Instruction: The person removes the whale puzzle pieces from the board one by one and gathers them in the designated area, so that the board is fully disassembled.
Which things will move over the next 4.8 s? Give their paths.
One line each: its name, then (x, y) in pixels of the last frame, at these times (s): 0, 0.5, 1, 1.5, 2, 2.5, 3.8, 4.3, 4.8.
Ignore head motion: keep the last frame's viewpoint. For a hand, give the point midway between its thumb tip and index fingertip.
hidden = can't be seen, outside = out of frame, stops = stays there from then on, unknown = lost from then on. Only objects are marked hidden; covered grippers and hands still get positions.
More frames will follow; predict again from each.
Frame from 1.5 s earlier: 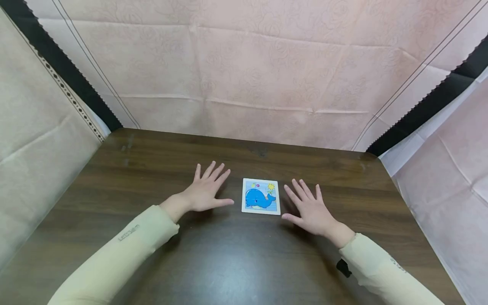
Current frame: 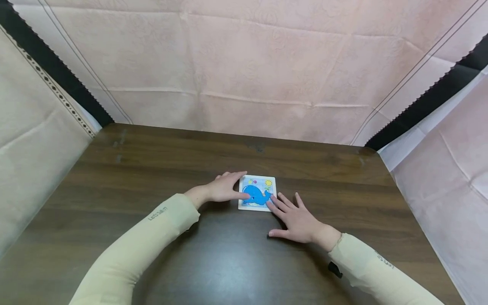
left hand: (246, 184) (247, 184) (246, 180) (244, 176) (244, 173) (244, 172) (246, 178) stops

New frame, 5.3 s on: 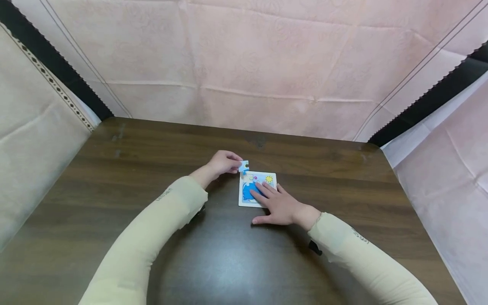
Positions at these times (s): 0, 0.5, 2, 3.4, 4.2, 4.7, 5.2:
light blue corner puzzle piece: (243, 166) (220, 163) (193, 173) stops
left hand: (240, 163) (217, 159) (192, 163) (249, 173) (254, 175) stops

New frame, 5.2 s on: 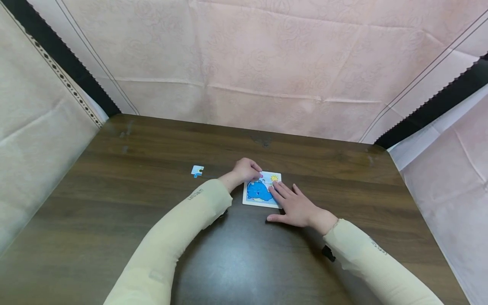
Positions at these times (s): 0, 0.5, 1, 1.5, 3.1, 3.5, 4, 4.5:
puzzle piece with pink fish: (265, 177) (265, 177) (264, 173) (249, 166) (217, 171) stops
left hand: (260, 174) (260, 174) (260, 170) (244, 163) (211, 168) (211, 167) (211, 166) (228, 161)

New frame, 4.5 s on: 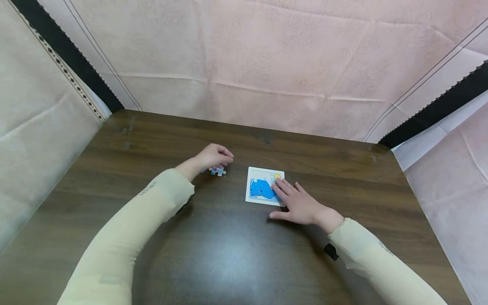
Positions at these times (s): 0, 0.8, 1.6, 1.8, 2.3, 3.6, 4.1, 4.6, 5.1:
left hand: (231, 159) (264, 168) (271, 169) (271, 169) (271, 167) (273, 162) (271, 160) (272, 164) (276, 173)

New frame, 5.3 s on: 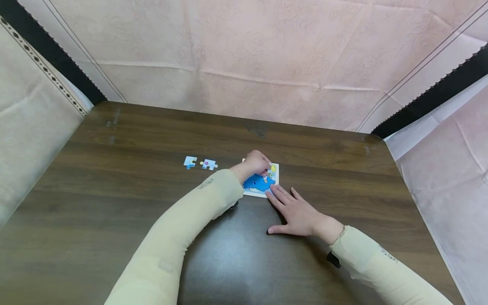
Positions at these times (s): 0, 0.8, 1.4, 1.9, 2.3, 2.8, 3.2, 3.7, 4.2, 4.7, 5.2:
puzzle piece with yellow sun: (273, 169) (250, 156) (239, 158) (231, 160) (230, 161) (231, 162) (230, 163) (229, 165) hidden hidden hidden
left hand: (269, 166) (247, 153) (235, 156) (227, 157) (226, 158) (227, 157) (227, 158) (226, 157) (247, 167) (252, 170) (252, 169)

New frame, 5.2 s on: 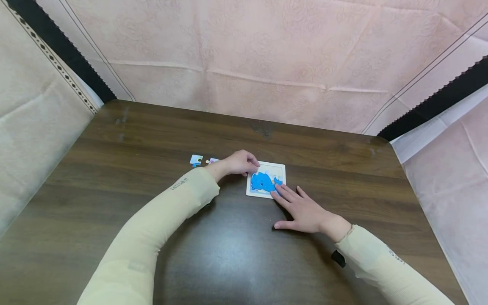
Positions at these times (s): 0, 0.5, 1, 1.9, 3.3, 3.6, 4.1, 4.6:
blue whale-head puzzle piece: (256, 179) (256, 179) (256, 179) (257, 177) (257, 178) (258, 172) (250, 163) (230, 161)
left hand: (257, 169) (256, 170) (256, 173) (255, 173) (254, 174) (255, 168) (245, 158) (224, 157)

